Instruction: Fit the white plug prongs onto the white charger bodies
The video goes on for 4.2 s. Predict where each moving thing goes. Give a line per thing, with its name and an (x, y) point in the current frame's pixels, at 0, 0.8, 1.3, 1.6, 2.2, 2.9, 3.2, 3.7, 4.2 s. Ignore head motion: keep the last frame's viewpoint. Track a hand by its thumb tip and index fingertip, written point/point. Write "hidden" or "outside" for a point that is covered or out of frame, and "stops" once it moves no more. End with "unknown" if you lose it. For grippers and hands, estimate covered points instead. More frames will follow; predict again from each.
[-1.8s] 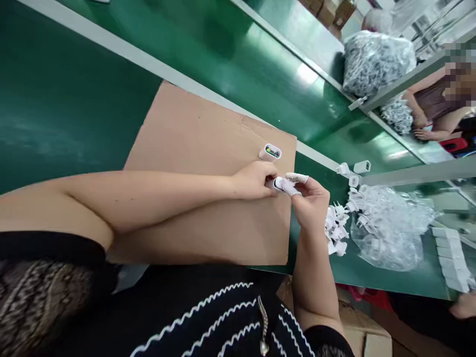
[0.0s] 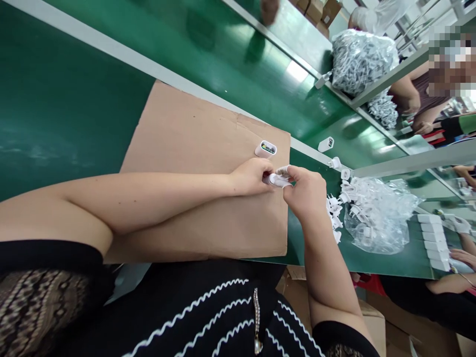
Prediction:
white charger body: (271, 178) (260, 181) (269, 186) (265, 182) (265, 179) (285, 203) (265, 102) (226, 58) hidden
white charger body: (326, 145) (326, 145) (326, 145) (326, 145) (326, 145) (326, 145) (326, 145) (326, 145) (259, 98)
white plug prong cap: (277, 178) (259, 183) (274, 196) (267, 185) (267, 179) (298, 211) (272, 94) (227, 51) hidden
left hand: (277, 189)/(269, 182) (278, 189)/(269, 183) (276, 191)/(271, 181) (277, 190)/(271, 182) (276, 190)/(271, 182) (277, 194)/(275, 189) (263, 119)/(256, 112) (240, 82)/(227, 41) (261, 115)/(265, 84)
right hand: (291, 188)/(280, 180) (290, 188)/(277, 177) (292, 183)/(285, 173) (291, 188)/(278, 179) (292, 187)/(280, 184) (287, 182)/(302, 160) (313, 193)/(316, 184) (307, 193)/(311, 183) (306, 185)/(304, 172)

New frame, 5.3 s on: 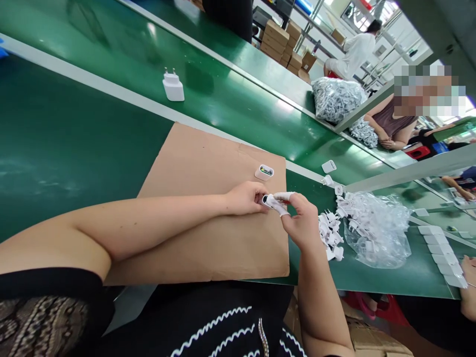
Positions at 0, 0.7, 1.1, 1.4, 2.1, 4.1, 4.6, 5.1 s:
white charger body: (266, 200) (268, 203) (269, 207) (266, 212) (216, 106) outside stops
white plug prong cap: (273, 201) (269, 200) (266, 200) (261, 202) (215, 102) (226, 26) stops
left hand: (271, 212)/(267, 205) (271, 213)/(261, 208) (270, 215)/(265, 209) (265, 226)/(262, 217) (224, 112)/(219, 105) unknown
right hand: (281, 208)/(274, 198) (278, 212)/(267, 204) (276, 215)/(269, 205) (297, 184)/(297, 179) (306, 188)/(303, 176) (297, 178)/(300, 179) stops

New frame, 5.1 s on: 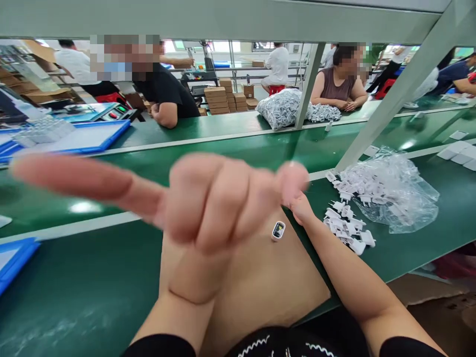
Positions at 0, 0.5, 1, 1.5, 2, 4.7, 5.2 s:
white charger body: (252, 204) (251, 202) (199, 210) (197, 212) (197, 212) (197, 212) (203, 206)
white charger body: (277, 231) (277, 231) (277, 231) (265, 220) (264, 219) (208, 172) (208, 172)
white plug prong cap: (283, 192) (279, 189) (275, 188) (273, 195) (283, 195) (205, 167) (205, 167)
white plug prong cap: hidden hidden hidden hidden hidden (325, 212) (271, 200)
right hand: (279, 193)/(284, 190) (279, 196)/(281, 189) (279, 191)/(280, 189) (279, 193)/(281, 192) (276, 198)/(280, 190) (325, 212)/(324, 200) (273, 208)/(268, 196)

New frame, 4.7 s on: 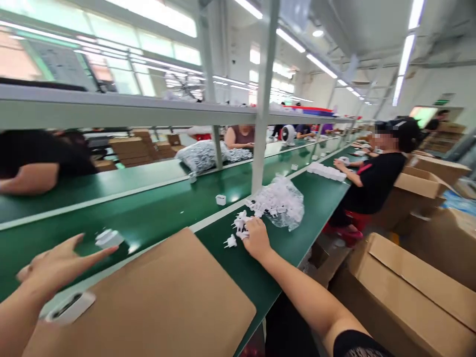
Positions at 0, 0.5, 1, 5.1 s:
white charger body: (71, 308) (74, 297) (156, 284) hidden
white charger body: (221, 199) (221, 199) (221, 199) (178, 282)
white plug prong cap: (242, 233) (160, 254) (163, 263) hidden
left hand: (108, 246)/(94, 242) (101, 291)/(86, 284) (178, 280)/(159, 266) (191, 276)/(184, 269)
right hand: (241, 234)/(239, 224) (177, 252)/(174, 243) (184, 256)/(183, 249) (188, 256)/(192, 252)

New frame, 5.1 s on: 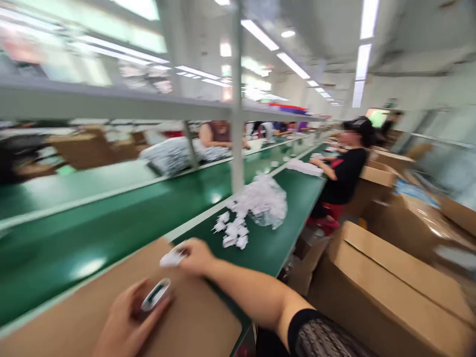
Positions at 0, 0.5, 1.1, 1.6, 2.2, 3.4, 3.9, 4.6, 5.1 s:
white charger body: (155, 295) (142, 293) (139, 295) (136, 298) (153, 290) outside stops
white charger body: hidden (197, 200) (197, 200) (197, 200) (197, 200) (197, 200) (178, 226) (126, 299) (132, 301)
white plug prong cap: (171, 259) (119, 287) (121, 297) (116, 302) (152, 284) outside stops
white plug prong cap: hidden hidden hidden hidden hidden (177, 256) (173, 257) (167, 259) (147, 273)
left hand: (169, 286)/(161, 280) (159, 292)/(156, 284) (157, 291)/(153, 288) (156, 291)/(152, 290) (161, 291)/(160, 285) (147, 227)/(139, 216) unknown
right hand: (166, 265)/(170, 260) (148, 273)/(152, 267) (167, 276)/(155, 286) (167, 277)/(153, 288) (189, 236)/(189, 221) (177, 257)/(173, 253) unknown

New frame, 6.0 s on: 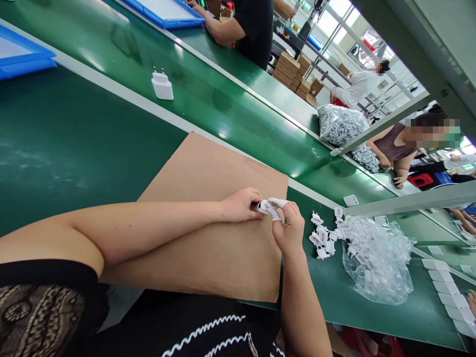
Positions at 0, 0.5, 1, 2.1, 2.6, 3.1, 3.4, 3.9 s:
white charger body: (260, 206) (259, 207) (259, 207) (244, 151) (231, 139) (218, 126) stops
white plug prong cap: (266, 206) (265, 207) (266, 208) (244, 147) (232, 134) (218, 119) stops
left hand: (265, 217)/(263, 213) (265, 216)/(263, 214) (265, 216)/(263, 213) (262, 170)/(258, 162) unknown
right hand: (277, 212)/(268, 202) (276, 213)/(267, 203) (277, 216)/(266, 205) (285, 200)/(278, 200) (282, 202)/(276, 194) (271, 211)/(269, 213) (276, 213)/(270, 216) (287, 210)/(271, 208)

